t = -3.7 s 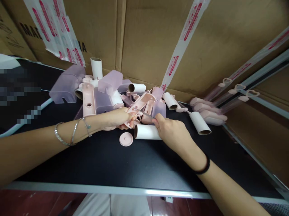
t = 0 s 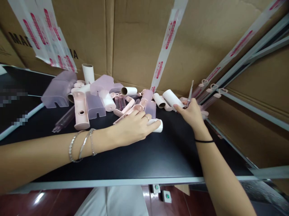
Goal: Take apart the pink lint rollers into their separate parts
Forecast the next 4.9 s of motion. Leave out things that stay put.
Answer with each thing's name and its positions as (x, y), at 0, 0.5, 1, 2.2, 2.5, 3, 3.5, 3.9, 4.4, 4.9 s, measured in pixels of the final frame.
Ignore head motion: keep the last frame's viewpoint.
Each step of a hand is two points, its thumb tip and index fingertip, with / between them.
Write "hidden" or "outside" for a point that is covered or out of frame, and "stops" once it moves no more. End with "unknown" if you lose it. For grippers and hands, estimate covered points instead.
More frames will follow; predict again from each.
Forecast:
small clear-handled screwdriver: (190, 95) (172, 82) (220, 104) (240, 91) (187, 95) (200, 99) (185, 102) (164, 94) (162, 113) (145, 105)
pink roller frame: (126, 114) (126, 114) (143, 109) hidden hidden (124, 108) stops
white adhesive roll: (153, 125) (130, 90) (122, 94) stops
white adhesive roll: (173, 100) (139, 93) (139, 93) (139, 93) (139, 93) hidden hidden hidden hidden hidden
pink lint roller frame with purple handle: (203, 114) (203, 114) (192, 112) (212, 92) (169, 99) (180, 95) (178, 95) (136, 90) (137, 145) (140, 150)
translucent purple roller cover: hidden hidden hidden (197, 91) (157, 100) (145, 86) (154, 97) (148, 97) (141, 97) (141, 97)
white adhesive roll: hidden hidden hidden hidden hidden (172, 95) (168, 96) (119, 94) (136, 130) (134, 141)
left hand: (147, 124)/(159, 120) (136, 106)/(134, 97) (136, 117)/(148, 124) (162, 101)/(159, 101) (163, 97)/(160, 97) (144, 92)/(143, 75) (158, 88)/(158, 88) (134, 104)/(126, 84) (149, 137)/(147, 121) (149, 135)/(144, 135)
right hand: (175, 105)/(184, 103) (161, 91)/(168, 90) (199, 105)/(212, 105) (221, 85)/(216, 86) (178, 92)/(171, 90) (194, 91)/(191, 93) (188, 90)/(180, 92) (159, 102)/(158, 113) (144, 124)/(154, 119) (141, 115)/(143, 120)

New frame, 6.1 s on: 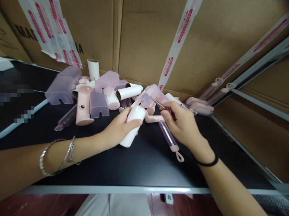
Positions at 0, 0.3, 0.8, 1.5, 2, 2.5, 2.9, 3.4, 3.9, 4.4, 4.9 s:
small clear-handled screwdriver: (161, 106) (156, 112) (158, 112) (162, 107) (153, 114) (172, 110) (182, 106) (187, 104) (174, 104) (169, 123) (183, 102)
pink lint roller frame with purple handle: (155, 118) (155, 118) (155, 118) (155, 118) (155, 118) (155, 118) (155, 118) (155, 118) (155, 118) (161, 118) (154, 104)
white adhesive roll: (133, 127) (134, 122) (133, 121) (135, 130) (129, 112) (151, 122) (157, 116) (161, 109) (144, 117) (138, 116) (141, 117)
round pink end cap: hidden hidden hidden hidden hidden hidden hidden (141, 125) (146, 130) (152, 135) (152, 135)
left hand: (145, 120)/(140, 113) (143, 124)/(141, 105) (142, 121)/(141, 102) (145, 124)/(142, 105) (133, 102)/(134, 99) (153, 133)/(149, 107) (149, 140)/(151, 110) (135, 131)/(143, 107) (143, 131)/(142, 109) (133, 123)/(137, 109) (147, 133)/(143, 107)
right hand: (161, 113)/(160, 112) (162, 116)/(156, 113) (167, 115)/(164, 116) (168, 111)/(167, 114) (142, 127)/(152, 128) (154, 117)/(168, 115) (165, 110)/(177, 112) (169, 106)/(181, 108) (156, 113)/(168, 113) (167, 126)/(171, 120) (160, 114)/(175, 112)

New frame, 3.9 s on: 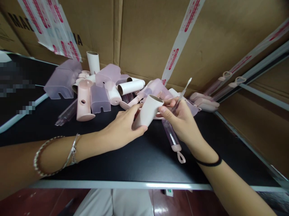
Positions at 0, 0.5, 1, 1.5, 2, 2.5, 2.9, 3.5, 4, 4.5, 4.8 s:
small clear-handled screwdriver: (180, 99) (172, 119) (190, 96) (252, 90) (257, 85) (259, 83) (250, 85) (196, 102) (156, 114) (156, 121) (158, 124)
pink lint roller frame with purple handle: (160, 116) (164, 114) (158, 99) (219, 67) (228, 67) (232, 66) (222, 69) (148, 113) (136, 99) (140, 118) (142, 120)
white adhesive roll: (147, 113) (140, 112) (143, 112) (156, 119) (181, 93) (174, 101) stops
round pink end cap: (158, 119) (174, 118) stops
left hand: (145, 127)/(145, 104) (135, 119)/(140, 104) (150, 129)/(146, 102) (149, 138)/(155, 128) (176, 104)/(181, 97) (178, 123)/(190, 116) (174, 130)/(188, 133) (160, 119)/(152, 124) (138, 109)/(138, 115) (141, 130)/(142, 133) (142, 130)/(142, 133)
right hand: (160, 108)/(172, 109) (170, 122)/(174, 116) (163, 110)/(180, 107) (198, 91)/(229, 95) (205, 88)/(231, 88) (209, 86)/(240, 90) (203, 89)/(229, 91) (160, 124)/(174, 126) (167, 123)/(161, 118) (169, 124)/(173, 130) (170, 128)/(176, 135)

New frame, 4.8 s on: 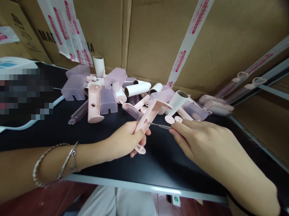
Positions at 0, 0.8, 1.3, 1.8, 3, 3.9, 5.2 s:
small clear-handled screwdriver: (163, 127) (161, 126) (157, 128) (156, 127) (157, 123) (159, 126) (155, 124)
pink lint roller frame with purple handle: (147, 121) (147, 120) (146, 120) (147, 118) (146, 112) (150, 118) (146, 114)
left hand: (146, 132)/(147, 135) (150, 125)/(147, 135) (148, 126)/(145, 136) (148, 124)/(144, 134) (148, 119)/(145, 129) (150, 124)/(144, 135) (150, 120)/(146, 129)
right hand: (175, 131)/(181, 138) (172, 131)/(179, 138) (164, 132)/(167, 138) (161, 132)/(163, 136) (162, 129)/(163, 133) (164, 130)/(166, 134) (159, 128)/(162, 133)

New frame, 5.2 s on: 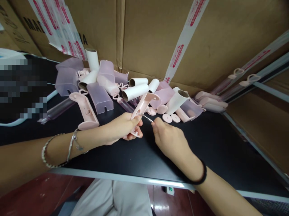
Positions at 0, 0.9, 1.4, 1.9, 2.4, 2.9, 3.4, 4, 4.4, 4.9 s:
small clear-handled screwdriver: (149, 120) (251, 87) (246, 97) (236, 98) (222, 99) (202, 101) (188, 120) (154, 114) (147, 119) (180, 108)
pink lint roller frame with purple handle: (141, 110) (148, 118) (149, 117) (138, 117) (138, 118) (139, 119) (139, 119) (139, 119) (144, 123) (173, 114)
pink lint roller with purple handle: (214, 105) (213, 105) (210, 103) (195, 103) (163, 105) (174, 103) (142, 99) (111, 145) (111, 152) (124, 132)
translucent purple roller cover: hidden hidden hidden hidden (133, 105) (101, 70) (112, 79) (125, 90) stops
left hand: (144, 116)/(141, 125) (139, 122)/(145, 107) (145, 134)/(153, 121) (144, 138)/(155, 126) (143, 107)/(143, 95) (135, 79)/(128, 71) (151, 79)/(139, 74) (145, 127)/(136, 124) (143, 135)/(136, 134) (141, 109)/(137, 116)
right hand: (153, 124)/(156, 129) (229, 95)/(245, 93) (221, 96)/(238, 96) unknown

